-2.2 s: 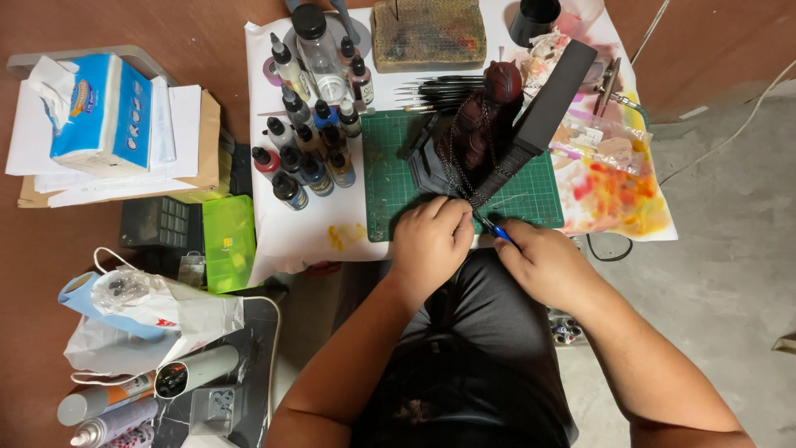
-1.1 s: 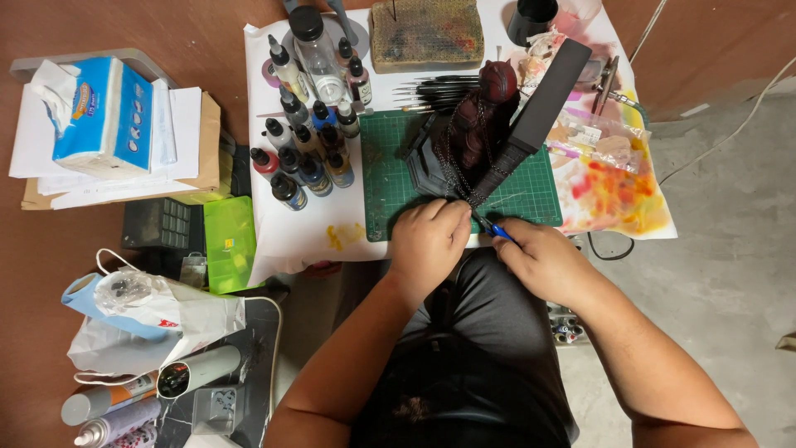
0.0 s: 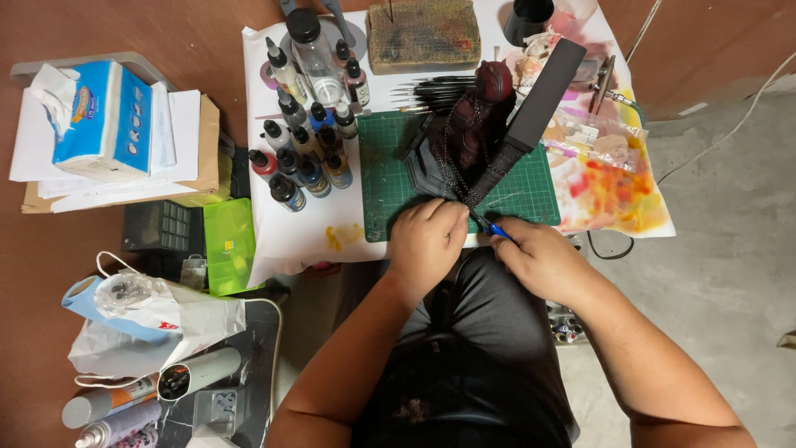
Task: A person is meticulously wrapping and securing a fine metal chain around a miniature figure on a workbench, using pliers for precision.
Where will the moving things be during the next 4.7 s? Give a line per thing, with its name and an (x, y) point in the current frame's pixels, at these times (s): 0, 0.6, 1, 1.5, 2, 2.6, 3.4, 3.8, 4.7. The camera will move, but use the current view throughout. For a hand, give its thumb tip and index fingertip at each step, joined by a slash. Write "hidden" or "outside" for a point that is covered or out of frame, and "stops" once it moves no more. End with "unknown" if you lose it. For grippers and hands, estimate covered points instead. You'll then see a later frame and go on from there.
left hand: (462, 212)/(461, 215) (465, 216)/(461, 214) (457, 230)/(455, 228) (459, 250)/(460, 249) (448, 249)/(445, 254) (446, 249)/(443, 253) (445, 249)/(443, 252) (439, 247)/(439, 250) (458, 221)/(459, 205)

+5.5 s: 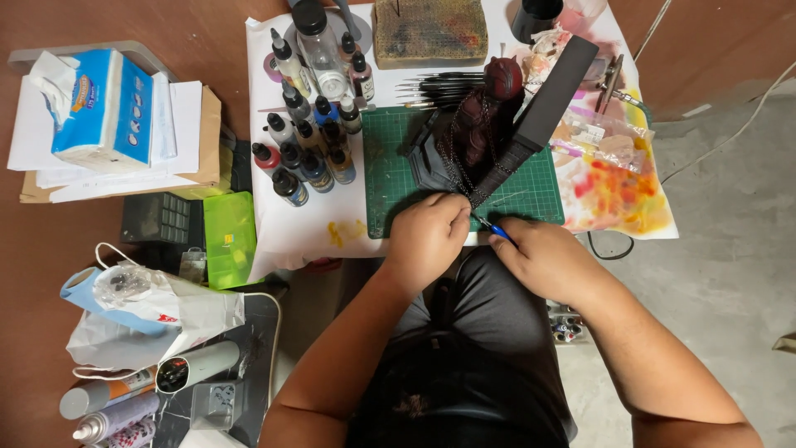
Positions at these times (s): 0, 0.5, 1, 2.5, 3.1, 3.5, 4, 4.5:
right hand: (492, 240)/(497, 239) (495, 242)/(504, 232) (495, 241)/(505, 229) (494, 237)/(504, 230) (493, 236)/(506, 228) (493, 237)/(508, 226) (501, 236)/(512, 222) (506, 240)/(514, 229)

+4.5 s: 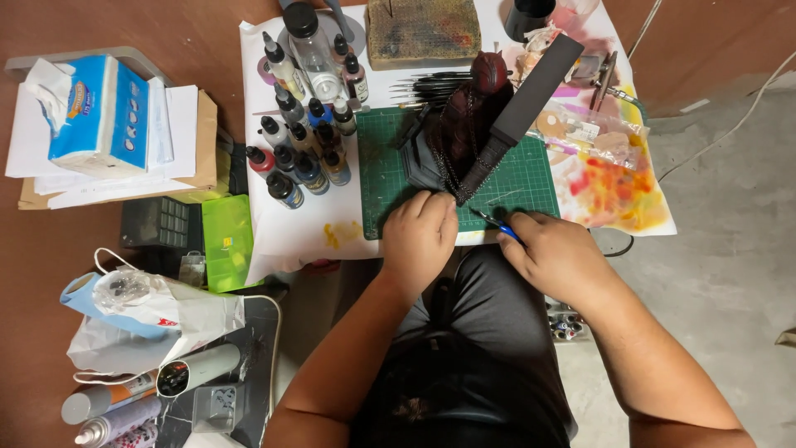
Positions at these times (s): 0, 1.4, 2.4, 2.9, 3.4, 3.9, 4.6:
blue-handled cutting pliers: (502, 228) (549, 184) (553, 185) (569, 185) stops
fine metal chain: (449, 177) (447, 179) (451, 189) (444, 206) (443, 220) (447, 230) (447, 229)
left hand: (449, 205)/(449, 204) (450, 206)/(448, 201) (456, 230)/(461, 232) (428, 264)/(434, 262) (456, 294)/(463, 296) (466, 311)/(470, 309) (462, 306)/(465, 307)
right hand: (501, 239)/(510, 228) (542, 195)/(562, 169) (544, 195)/(563, 170) (500, 249)/(495, 237) (466, 294)/(468, 290) (482, 300)/(478, 310) (476, 305)/(477, 308)

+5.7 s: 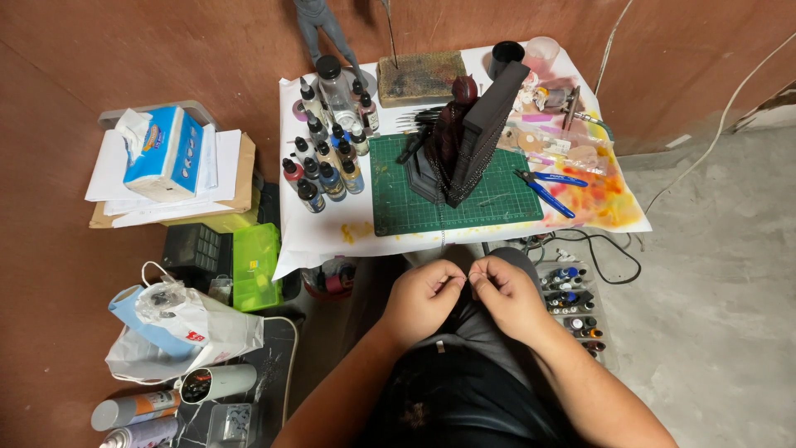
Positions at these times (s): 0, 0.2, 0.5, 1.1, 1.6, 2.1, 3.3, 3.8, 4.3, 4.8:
fine metal chain: (442, 213) (442, 214) (441, 215) (440, 218) (441, 218) (440, 219) (448, 225) (451, 228) (442, 231) (446, 225)
left hand: (455, 281)/(463, 278) (458, 283)/(463, 278) (462, 286)/(469, 283) (475, 291)/(477, 291) (471, 290)/(474, 287) (463, 287)/(466, 287) (286, 344)/(289, 344) (312, 382)/(316, 381) (327, 393)/(335, 386) (335, 355)/(338, 364)
right hand: (474, 275)/(472, 284) (474, 277)/(471, 285) (472, 279)/(468, 283) (483, 286)/(478, 292) (597, 194)/(601, 198) (600, 185)/(603, 182) (457, 322)/(450, 319) (435, 327)/(428, 320) (420, 353)/(409, 348) (422, 351)/(410, 353)

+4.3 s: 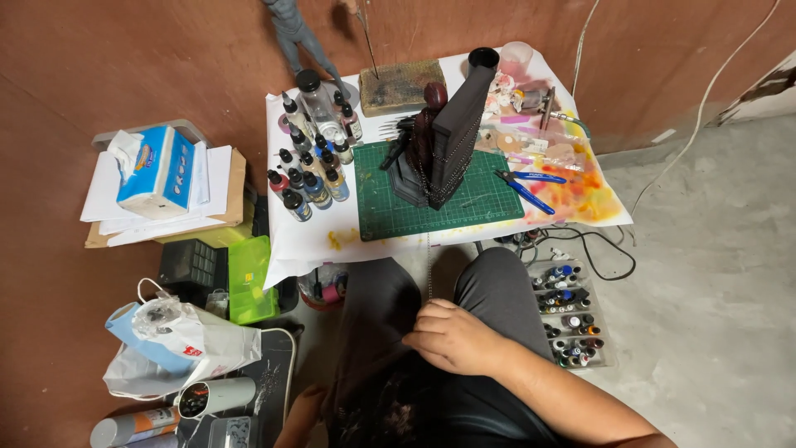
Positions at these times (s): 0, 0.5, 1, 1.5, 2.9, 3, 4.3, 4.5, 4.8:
dark red figure statue with base and wall: (439, 142) (439, 142) (439, 142) (439, 142) (439, 142) (439, 142) (460, 149) (456, 149) (454, 150)
fine metal chain: (429, 225) (436, 219) (432, 221) (429, 195) (424, 200) (422, 196) (449, 180) stops
left hand: (329, 398)/(336, 391) (334, 358)/(337, 367) (402, 309)/(413, 288) (420, 198)/(421, 218) (442, 232)/(436, 232) (422, 204)/(420, 204) (427, 207)/(406, 169) (429, 209)/(409, 177) (413, 176)/(411, 154)
right hand: (412, 346)/(402, 342) (416, 345)/(403, 348) (418, 348)/(411, 347) (426, 338)/(414, 329) (478, 176)/(501, 143) (478, 172)/(504, 138) (488, 165)/(485, 133) (485, 162)/(479, 134) (478, 173)/(483, 156)

